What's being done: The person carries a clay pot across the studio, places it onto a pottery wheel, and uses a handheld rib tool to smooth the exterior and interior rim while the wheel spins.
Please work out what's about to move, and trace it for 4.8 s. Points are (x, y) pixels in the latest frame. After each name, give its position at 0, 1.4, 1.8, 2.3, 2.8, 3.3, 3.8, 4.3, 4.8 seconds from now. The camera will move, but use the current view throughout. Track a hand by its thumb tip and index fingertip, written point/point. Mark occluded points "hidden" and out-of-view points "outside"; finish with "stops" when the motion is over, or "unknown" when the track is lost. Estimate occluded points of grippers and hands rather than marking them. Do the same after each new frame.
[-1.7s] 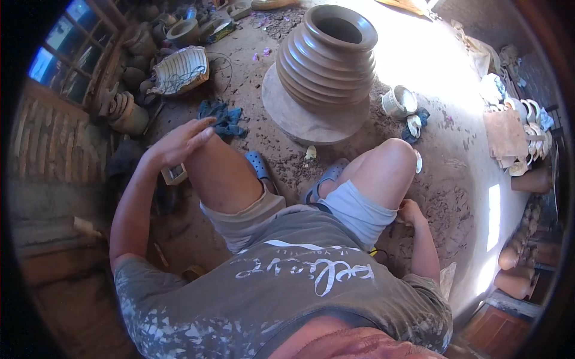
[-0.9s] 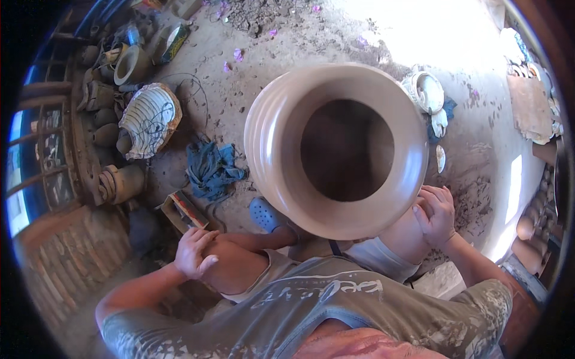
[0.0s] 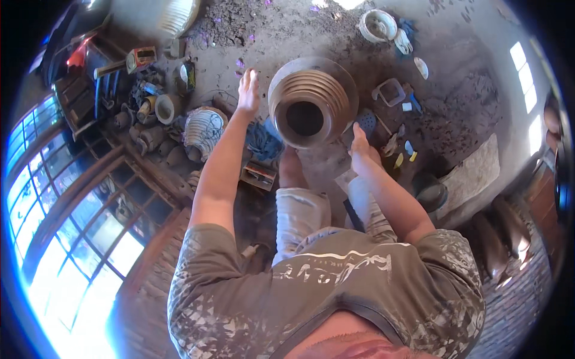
smooth glossy ribbed clay pot: (308, 108) (312, 112) (309, 114) (309, 118) (310, 121) (302, 124) (229, 141) (153, 109) outside
left hand: (257, 79)/(253, 69) (284, 74)/(289, 72) (272, 71)/(276, 72) (277, 83)/(292, 95) (281, 83)/(295, 96) (274, 88)/(288, 96) (189, 123)/(203, 116) (124, 102)/(136, 90) outside
right hand: (359, 127)/(354, 135) (351, 120)/(346, 124) (356, 121)/(358, 124) (355, 107)/(339, 108) (356, 105)/(342, 106) (349, 110)/(333, 110) (271, 96)/(249, 107) (173, 45)/(157, 65) outside

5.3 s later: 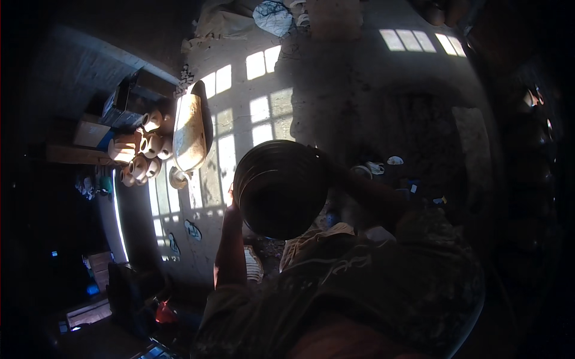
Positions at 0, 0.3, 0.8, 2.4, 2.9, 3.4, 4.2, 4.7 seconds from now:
smooth glossy ribbed clay pot: (280, 188) (305, 117) (350, 57) outside outside outside outside outside
left hand: (235, 184)/(246, 177) (281, 109)/(283, 100) (332, 45)/(338, 41) outside outside outside outside outside
right hand: (311, 147)/(296, 154) (351, 99)/(337, 97) (393, 68)/(381, 65) outside outside outside outside unknown

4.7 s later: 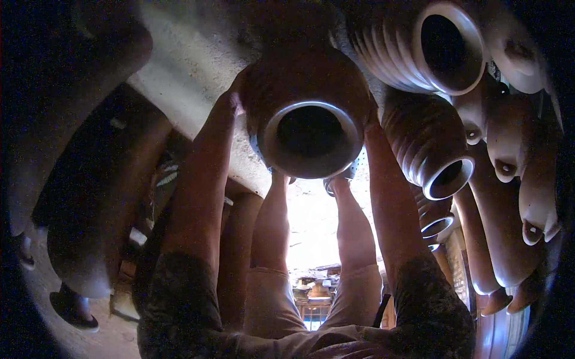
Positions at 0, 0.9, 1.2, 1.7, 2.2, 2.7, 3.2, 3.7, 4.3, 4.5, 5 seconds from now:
left hand: (255, 62)/(272, 70) (240, 165)/(257, 151) (324, 281)/(351, 255) outside/(345, 350) outside outside outside/(269, 351) (381, 302)/(384, 296) (335, 308)/(339, 299) (327, 312)/(330, 305) (332, 303)/(335, 300)

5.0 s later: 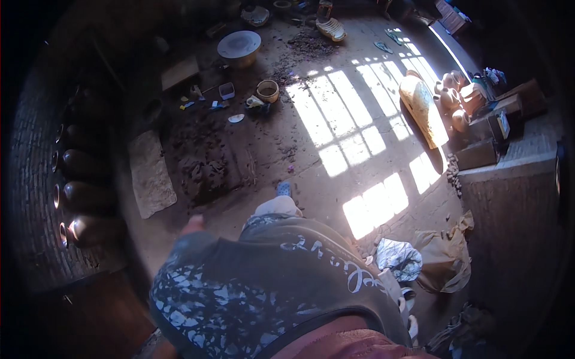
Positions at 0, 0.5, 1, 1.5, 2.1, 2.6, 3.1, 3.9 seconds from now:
left hand: (203, 214)/(202, 216) (341, 87)/(335, 87) (258, 143)/(262, 152) (248, 81)/(253, 86) (275, 123)/(283, 125) (261, 125)/(268, 128) (278, 77)/(280, 84) (356, 87)/(354, 90)
right hand: (349, 260)/(349, 260) (374, 178)/(373, 181) (390, 87)/(391, 89) (353, 48)/(354, 48) (331, 41)/(332, 43) (320, 30)/(320, 31) (344, 40)/(344, 41) (322, 33)/(321, 33)

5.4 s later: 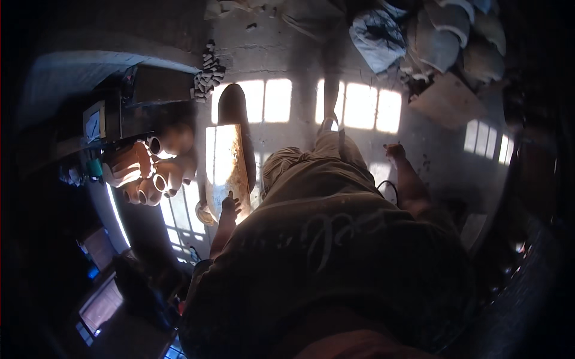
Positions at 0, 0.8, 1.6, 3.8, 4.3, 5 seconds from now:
yellowish plastic sheet: (296, 16) (296, 16) outside outside outside outside
left hand: (228, 185)/(231, 190) (202, 77)/(202, 83) outside outside outside outside
right hand: (378, 150)/(380, 149) (329, 59)/(335, 65) outside outside outside outside

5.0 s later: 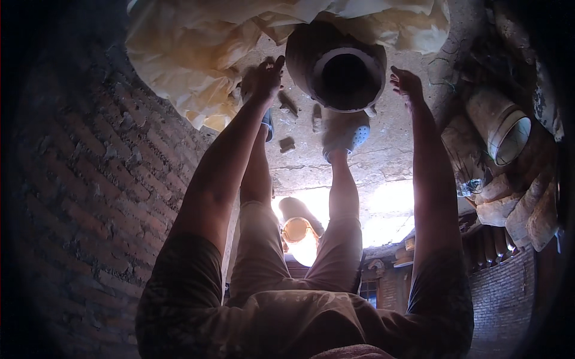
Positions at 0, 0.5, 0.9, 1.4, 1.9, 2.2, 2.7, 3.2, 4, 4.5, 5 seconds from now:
ribbed clay pot with rough seam and rim: (337, 67) (338, 66) (324, 148) (302, 241) (398, 333) (420, 321) (421, 307) (406, 305) (397, 301) (394, 299) (396, 294)
left hand: (279, 53)/(270, 58) (287, 34)/(300, 38) (263, 110)/(276, 107) (265, 179)/(285, 177) (461, 340)/(448, 304) (470, 314)/(458, 301) (449, 299)/(439, 296) (421, 303)/(414, 301) (408, 302)/(403, 300) (404, 299)/(401, 297) (406, 293)/(402, 291)
right hand: (392, 62)/(392, 66) (388, 50)/(374, 47) (390, 142)/(374, 129) (373, 246)/(370, 217) (412, 309)/(416, 281) (414, 312)/(422, 302) (401, 314)/(409, 306) (386, 311)/(393, 307) (383, 304)/(387, 302) (383, 303)/(387, 299) (391, 296)/(393, 293)

